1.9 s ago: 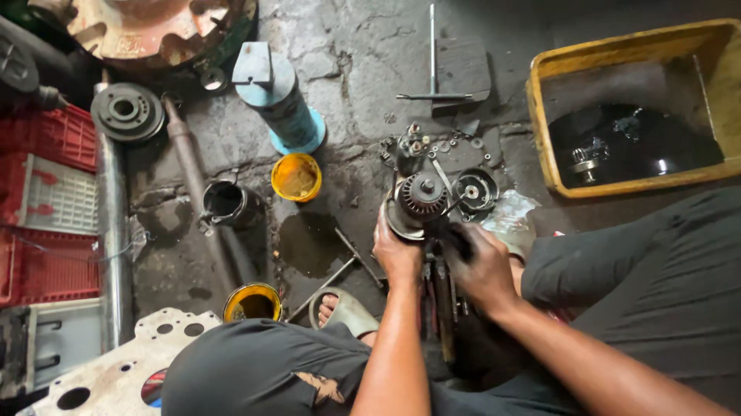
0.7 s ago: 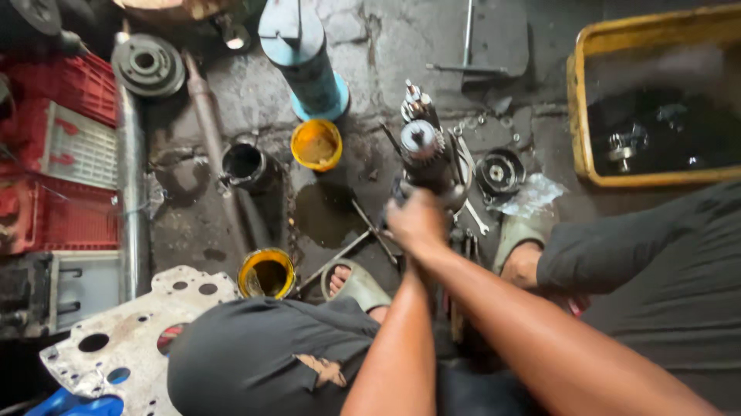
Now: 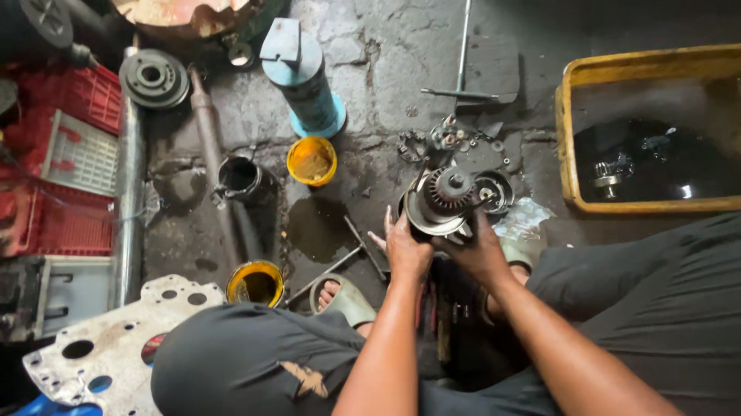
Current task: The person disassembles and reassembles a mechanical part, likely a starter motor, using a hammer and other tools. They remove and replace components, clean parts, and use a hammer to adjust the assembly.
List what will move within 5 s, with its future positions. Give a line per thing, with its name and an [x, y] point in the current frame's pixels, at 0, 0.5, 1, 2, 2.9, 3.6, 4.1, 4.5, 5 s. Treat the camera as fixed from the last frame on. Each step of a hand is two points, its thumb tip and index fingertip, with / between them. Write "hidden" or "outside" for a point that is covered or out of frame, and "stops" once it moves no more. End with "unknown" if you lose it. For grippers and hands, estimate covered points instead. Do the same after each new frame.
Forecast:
starter motor assembly with armature: [445, 196] [455, 180] [485, 182] stops
black cylindrical motor housing: [243, 179] [243, 179] [243, 179] [239, 188] [349, 218] [571, 279] [585, 169] [579, 211] [537, 175]
left hand: [433, 239]/[417, 198] [399, 233]/[388, 202] [337, 224]/[328, 222] [234, 195]/[228, 191] [462, 355]/[471, 356] [641, 358]/[664, 266] [445, 168]/[507, 102] [483, 154]/[544, 126] [433, 144]/[476, 133]
right hand: [436, 242]/[467, 191] [465, 221]/[472, 188] [420, 290]/[417, 294] [395, 327]/[398, 323] [459, 249]/[410, 244] [616, 228]/[550, 194] [666, 161]/[594, 119] [673, 193]/[606, 145] [593, 190]/[553, 161]

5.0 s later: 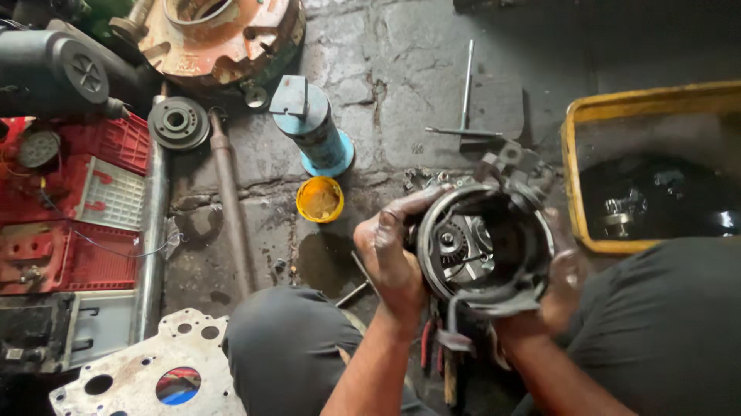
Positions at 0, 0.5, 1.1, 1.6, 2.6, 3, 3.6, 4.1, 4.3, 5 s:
black cylindrical motor housing: [484, 246] [464, 233] [458, 233] [454, 231] [451, 233] [449, 238] [442, 243] [439, 236] stops
left hand: [387, 212]/[436, 195] [376, 193]/[420, 184] [382, 198]/[417, 195] [385, 195]/[417, 194] [390, 197]/[419, 197] [388, 200]/[416, 201] [387, 204]/[414, 208] [399, 220]/[417, 200] stops
right hand: [560, 247]/[526, 212] [555, 222]/[509, 195] [551, 218]/[498, 198] [491, 220]/[491, 209] [488, 221]/[486, 214] [484, 228]/[486, 219] [483, 227]/[478, 220] [480, 215]/[458, 213] [477, 213]/[457, 213] [480, 208]/[457, 209]

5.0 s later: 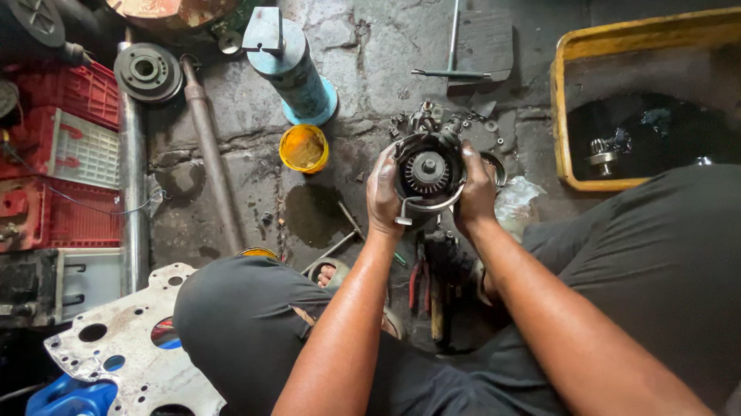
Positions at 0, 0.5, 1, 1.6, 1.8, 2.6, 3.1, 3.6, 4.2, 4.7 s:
wooden-handled hammer: [437, 292] [437, 292] [437, 292] [437, 292] [437, 292] [433, 296] [439, 247] [515, 117] [505, 150] [502, 162]
left hand: [387, 161]/[403, 142] [387, 161]/[406, 155] [383, 155]/[404, 151] [385, 155]/[401, 150] [387, 158]/[397, 150] [381, 158]/[398, 154] [390, 158]/[390, 153] [386, 158]/[397, 158] stops
right hand: [469, 146]/[446, 151] [471, 144]/[437, 139] [446, 232]/[466, 224] [424, 283]/[447, 265] [428, 290]/[448, 274] [420, 268]/[439, 275] [455, 220]/[456, 227] [513, 123]/[518, 106] [493, 145]/[510, 144] [484, 155]/[494, 149]

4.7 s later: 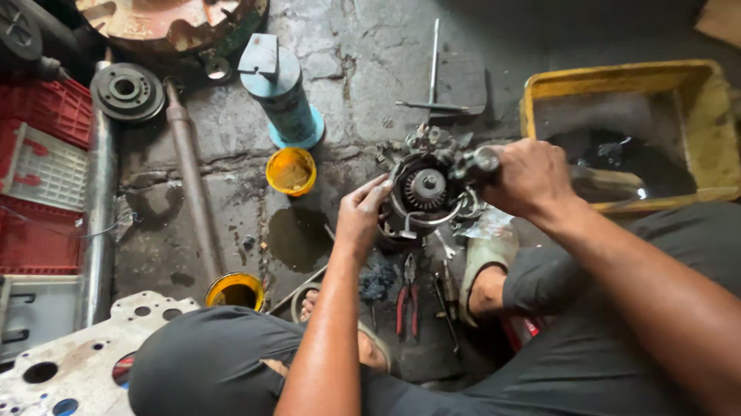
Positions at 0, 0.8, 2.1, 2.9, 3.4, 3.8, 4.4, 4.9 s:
wooden-handled hammer: [538, 173] [617, 150] [437, 225] [490, 231] [504, 212] [521, 207] [434, 232] [424, 229]
left hand: [385, 187]/[389, 179] [490, 258]/[492, 249] [446, 234]/[386, 178] [434, 241]/[386, 185] [430, 241]/[385, 186] [434, 240]/[386, 185] stops
right hand: [484, 175]/[494, 169] [696, 80]/[691, 112] [444, 252]/[442, 198] [487, 265]/[507, 199] [501, 228]/[515, 178] [510, 233]/[530, 175] [440, 251]/[433, 196] [431, 256]/[425, 200]

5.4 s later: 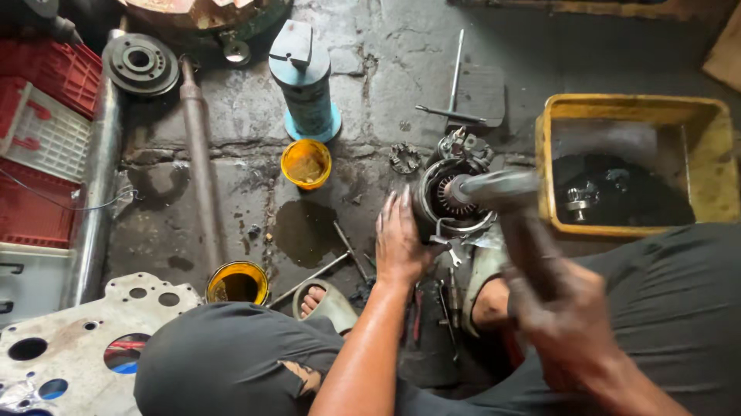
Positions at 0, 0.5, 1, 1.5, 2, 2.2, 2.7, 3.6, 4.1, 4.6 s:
wooden-handled hammer: [527, 240] [560, 226] [478, 239] [542, 225] [470, 237] [492, 230] [563, 222] [538, 224] [451, 250] [490, 274]
left hand: [443, 244]/[404, 184] [443, 244]/[405, 187] [445, 245]/[405, 189] [444, 241]/[404, 188] [444, 244]/[403, 186] [445, 242]/[406, 185] [442, 242]/[404, 186] [443, 239]/[403, 185] [431, 235]/[411, 190] [410, 206]/[410, 181]
right hand: [503, 268]/[524, 205] [537, 242]/[558, 186] [461, 266]/[461, 205] [523, 243]/[544, 195] [459, 263]/[462, 208] [477, 263]/[485, 206] [537, 244]/[566, 189] [523, 243]/[542, 194] [446, 275]/[450, 214] [495, 248]/[490, 253]

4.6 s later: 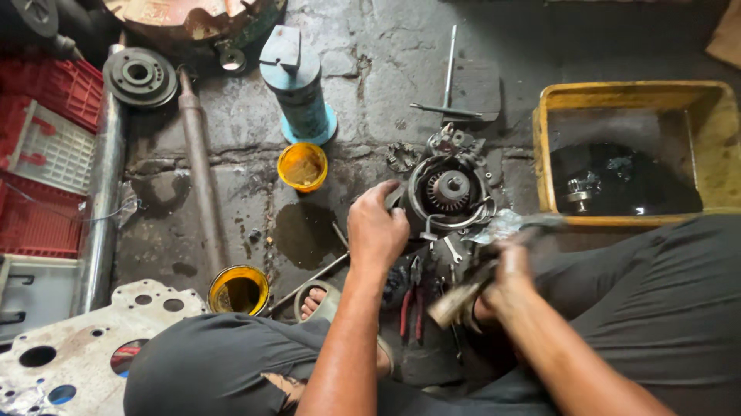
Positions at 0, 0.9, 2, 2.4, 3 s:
starter motor assembly with armature: [450, 188] [450, 188] [450, 188] [450, 188] [409, 180]
black cylindrical motor housing: [446, 195] [446, 195] [446, 195] [446, 195] [404, 187]
wooden-handled hammer: [484, 272] [418, 315] stops
left hand: [395, 208]/[394, 182] [435, 167]/[430, 169] [425, 149]/[428, 151] [363, 225]/[373, 205] [337, 181]/[363, 164]
right hand: [490, 243]/[487, 248] [454, 165]/[452, 164] [453, 157]/[454, 167] [477, 105]/[451, 113] [501, 160]/[462, 167]

